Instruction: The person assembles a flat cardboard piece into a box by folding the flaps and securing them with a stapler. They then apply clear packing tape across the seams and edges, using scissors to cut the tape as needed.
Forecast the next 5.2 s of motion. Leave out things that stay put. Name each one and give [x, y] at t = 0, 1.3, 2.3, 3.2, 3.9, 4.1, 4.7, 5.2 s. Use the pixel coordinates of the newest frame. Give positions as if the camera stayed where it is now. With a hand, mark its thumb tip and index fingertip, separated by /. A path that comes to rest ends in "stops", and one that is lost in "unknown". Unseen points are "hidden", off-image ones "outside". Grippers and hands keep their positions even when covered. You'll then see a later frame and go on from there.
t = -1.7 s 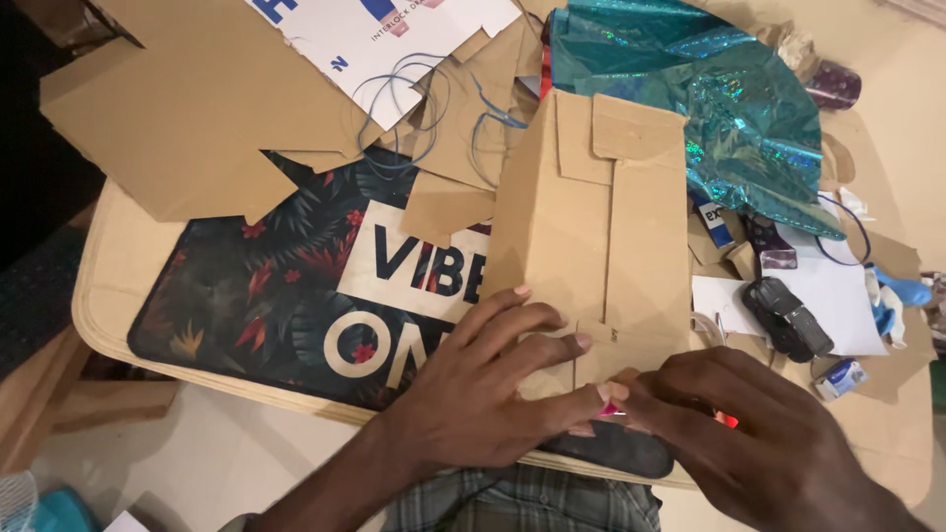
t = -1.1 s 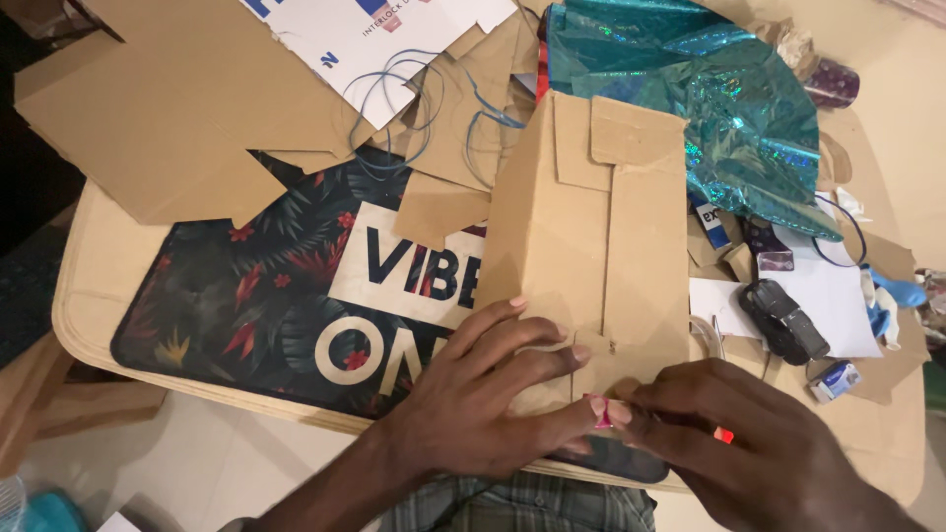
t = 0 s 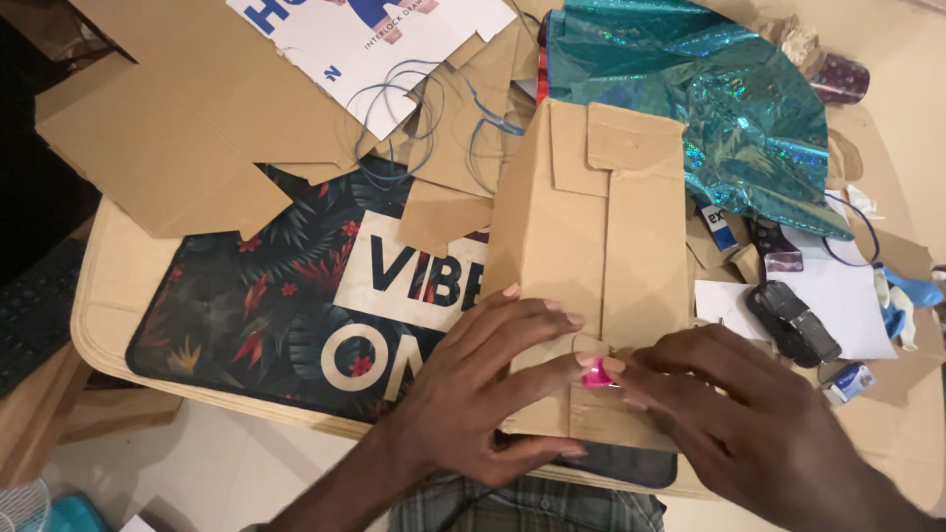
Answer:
left hand: [582, 452]/[589, 358] [591, 453]/[565, 387] [536, 373]/[542, 324] [546, 370]/[560, 255] [553, 392]/[561, 261] [561, 394]/[555, 262] [559, 395]/[552, 257] [614, 432]/[600, 351]
right hand: [650, 417]/[624, 369] [652, 446]/[591, 396] [693, 325]/[688, 286] [612, 438]/[583, 416] [617, 422]/[596, 402] [629, 424]/[601, 399] [667, 389]/[647, 370] [658, 401]/[641, 374]

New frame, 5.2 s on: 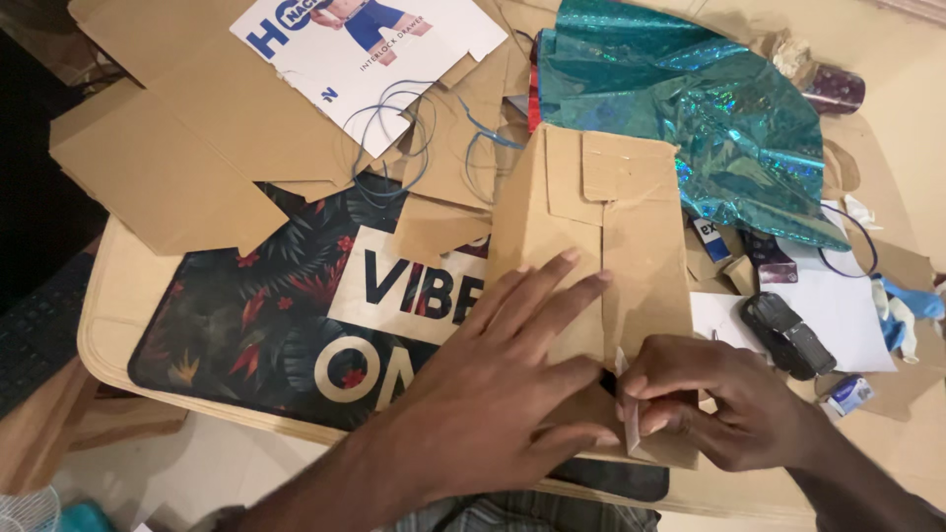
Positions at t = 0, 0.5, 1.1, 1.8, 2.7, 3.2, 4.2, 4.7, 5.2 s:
brown cardboard box: [597, 293] [597, 289] [604, 289] [614, 296] [622, 280] [656, 275] [640, 283] stops
red-handled scissors: [736, 424] [736, 424] [736, 424] [743, 429] [723, 513] [693, 482] [680, 461] [672, 461] [736, 470]
left hand: [601, 447]/[587, 366] [606, 463]/[575, 292] [585, 415]/[599, 352] [601, 341]/[620, 277] [591, 488]/[632, 283] [721, 369]/[752, 250] [699, 284]/[738, 254] [703, 288]/[736, 256] [706, 291]/[736, 254]
right hand: [649, 416]/[630, 388] [644, 497]/[617, 423] [780, 348]/[771, 313] [705, 453]/[747, 443] outside/[752, 524] outside/[691, 460] [619, 502]/[658, 464] [618, 502]/[654, 464] outside/[727, 474]

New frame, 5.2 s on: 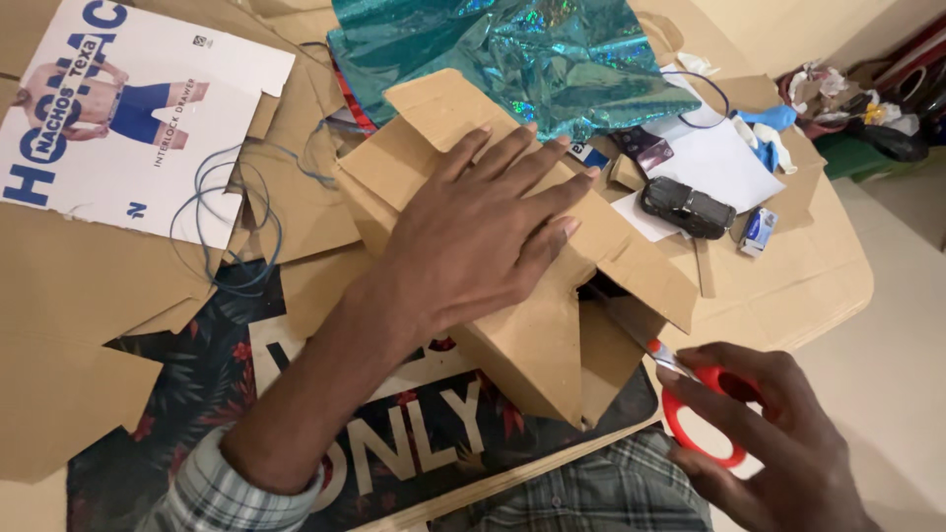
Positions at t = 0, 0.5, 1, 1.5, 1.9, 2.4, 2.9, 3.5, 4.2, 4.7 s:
brown cardboard box: [514, 251] [515, 248] [527, 237] [615, 172] [568, 195] [494, 229] [467, 244] [483, 262] [510, 229] [510, 229]
red-handled scissors: [676, 369] [868, 346] [671, 243] [668, 228] [660, 225] stops
roll of clear tape: [618, 276] [618, 276] [618, 276] [618, 276] [618, 276] [618, 276] [618, 276] [618, 276] [627, 281] [697, 241]
left hand: [568, 231]/[582, 179] [544, 242]/[571, 175] [432, 201]/[410, 123] [640, 410]/[595, 328] [556, 403]/[553, 357] [485, 418]/[489, 384] [265, 457]/[242, 434] [332, 429]/[317, 409] [394, 467]/[379, 441] [495, 470]/[475, 435]
right hand: [668, 450]/[670, 376] [812, 364]/[823, 313] [669, 290]/[677, 241] [669, 257]/[664, 226] [664, 259]/[657, 231] [617, 265]/[604, 238] [631, 292]/[618, 274] [624, 382]/[609, 362] [659, 321]/[644, 292] [734, 287]/[724, 271]

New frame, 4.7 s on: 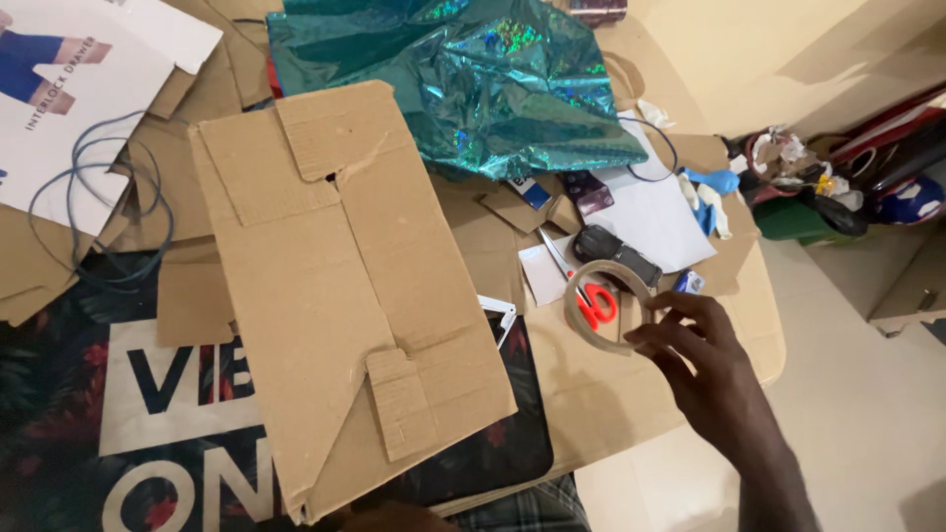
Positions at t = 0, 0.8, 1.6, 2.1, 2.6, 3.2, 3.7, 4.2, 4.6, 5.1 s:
roll of clear tape: [609, 306] [502, 325] [488, 354] [418, 406] [415, 420] [424, 432] [438, 425] [440, 440] [426, 452] [436, 435]
left hand: [390, 509]/[379, 467] [453, 348]/[409, 243] [417, 407]/[415, 336] [363, 421]/[336, 324] [333, 404]/[348, 345] [353, 435]/[374, 384] [391, 436]/[406, 385] [426, 475]/[421, 399] [444, 471]/[453, 427] [427, 451]/[440, 429]
right hand: [645, 354]/[636, 336] [550, 345]/[539, 318] [535, 327]/[560, 296] [499, 366]/[469, 318] [497, 388]/[489, 331] [502, 395]/[493, 334] [495, 404]/[488, 342] [498, 403]/[488, 347] [490, 409]/[476, 361] [490, 411]/[479, 367]

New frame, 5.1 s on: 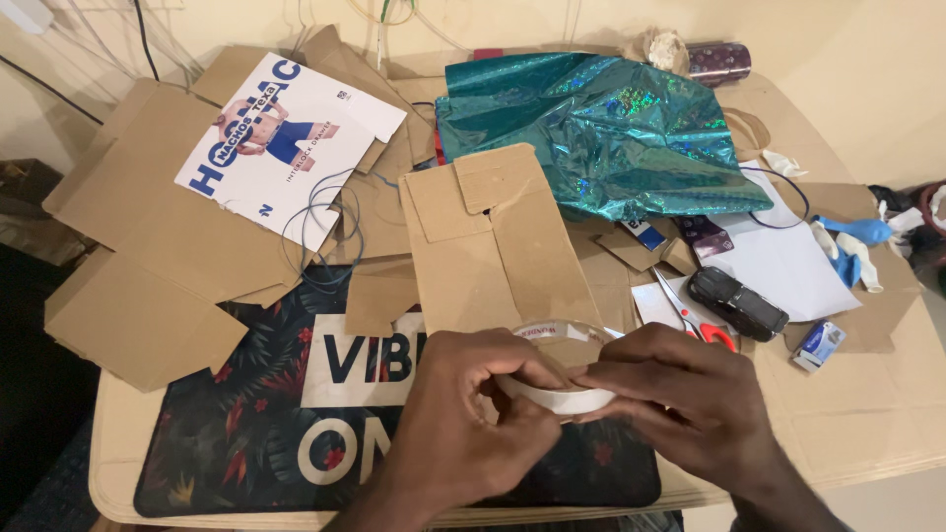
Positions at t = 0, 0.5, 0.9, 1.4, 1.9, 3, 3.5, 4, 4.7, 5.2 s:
roll of clear tape: [559, 368] [557, 369] [560, 369] [514, 334] [510, 335] [493, 334] [453, 353] [473, 344] [321, 222] [341, 229]
left hand: [545, 412]/[556, 400] [571, 413]/[557, 405] [560, 418]/[555, 390] [551, 409]/[542, 377] [551, 404]/[544, 379] [546, 399]/[538, 357] [500, 403]/[467, 389] [482, 392]/[469, 369] [353, 219]/[337, 225] [361, 212]/[342, 225]
right hand: [596, 407]/[589, 365] [602, 408]/[589, 360] [619, 375]/[604, 320] [589, 371]/[595, 334] [592, 358]/[596, 339] [574, 345]/[576, 327] [644, 373]/[633, 374] [689, 262]/[703, 271] [639, 154]/[641, 117] [625, 168]/[628, 137]

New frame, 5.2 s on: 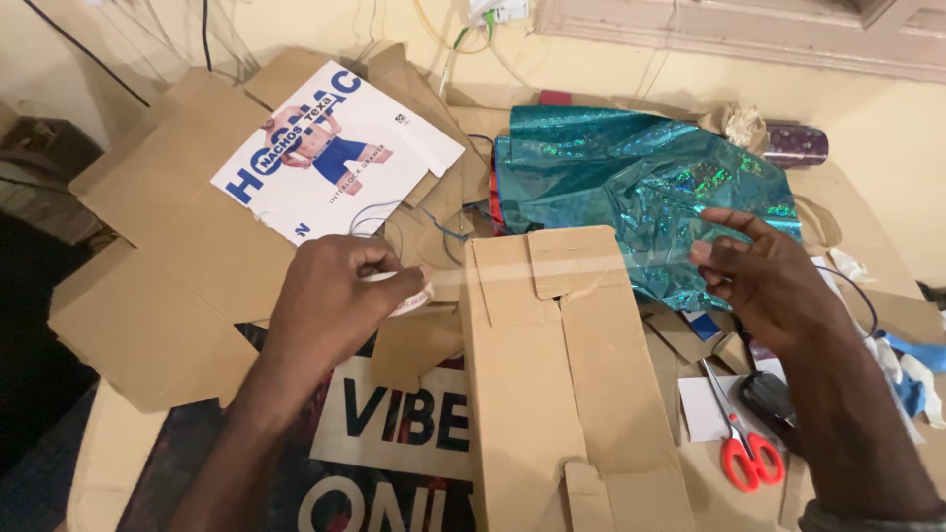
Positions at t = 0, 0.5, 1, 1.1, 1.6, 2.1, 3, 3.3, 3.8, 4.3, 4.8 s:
brown cardboard box: [573, 402] [573, 402] [573, 402] [573, 402] [573, 402] [573, 402] [573, 402] [573, 402] [605, 367] [563, 432] [563, 432]
red-handled scissors: [742, 439] [742, 439] [742, 439] [742, 439] [742, 439] [742, 439] [763, 472] [775, 508] [798, 464] [505, 332] [447, 350]
roll of clear tape: [396, 291] [397, 298] [434, 297] [432, 297] [437, 301] [436, 307] [423, 303] [430, 302] [437, 321] [431, 366] [371, 422]
left hand: [422, 277]/[396, 284] [420, 285]/[403, 296] [460, 288]/[434, 293] [455, 289]/[428, 298] [455, 286]/[434, 291] [451, 284]/[432, 291] [439, 287]/[436, 296] [450, 292]/[436, 291] [455, 329]/[443, 334] [425, 376]/[436, 366] [379, 417]/[382, 433]
right hand: [702, 252]/[706, 216] [678, 269]/[681, 235] [605, 297]/[607, 273] [625, 292]/[633, 262] [839, 400]/[806, 324] [861, 491]/[864, 450] [770, 469]/[761, 436] [761, 463]/[730, 440] [800, 420]/[766, 395] [526, 363]/[502, 295] [495, 379]/[460, 317]

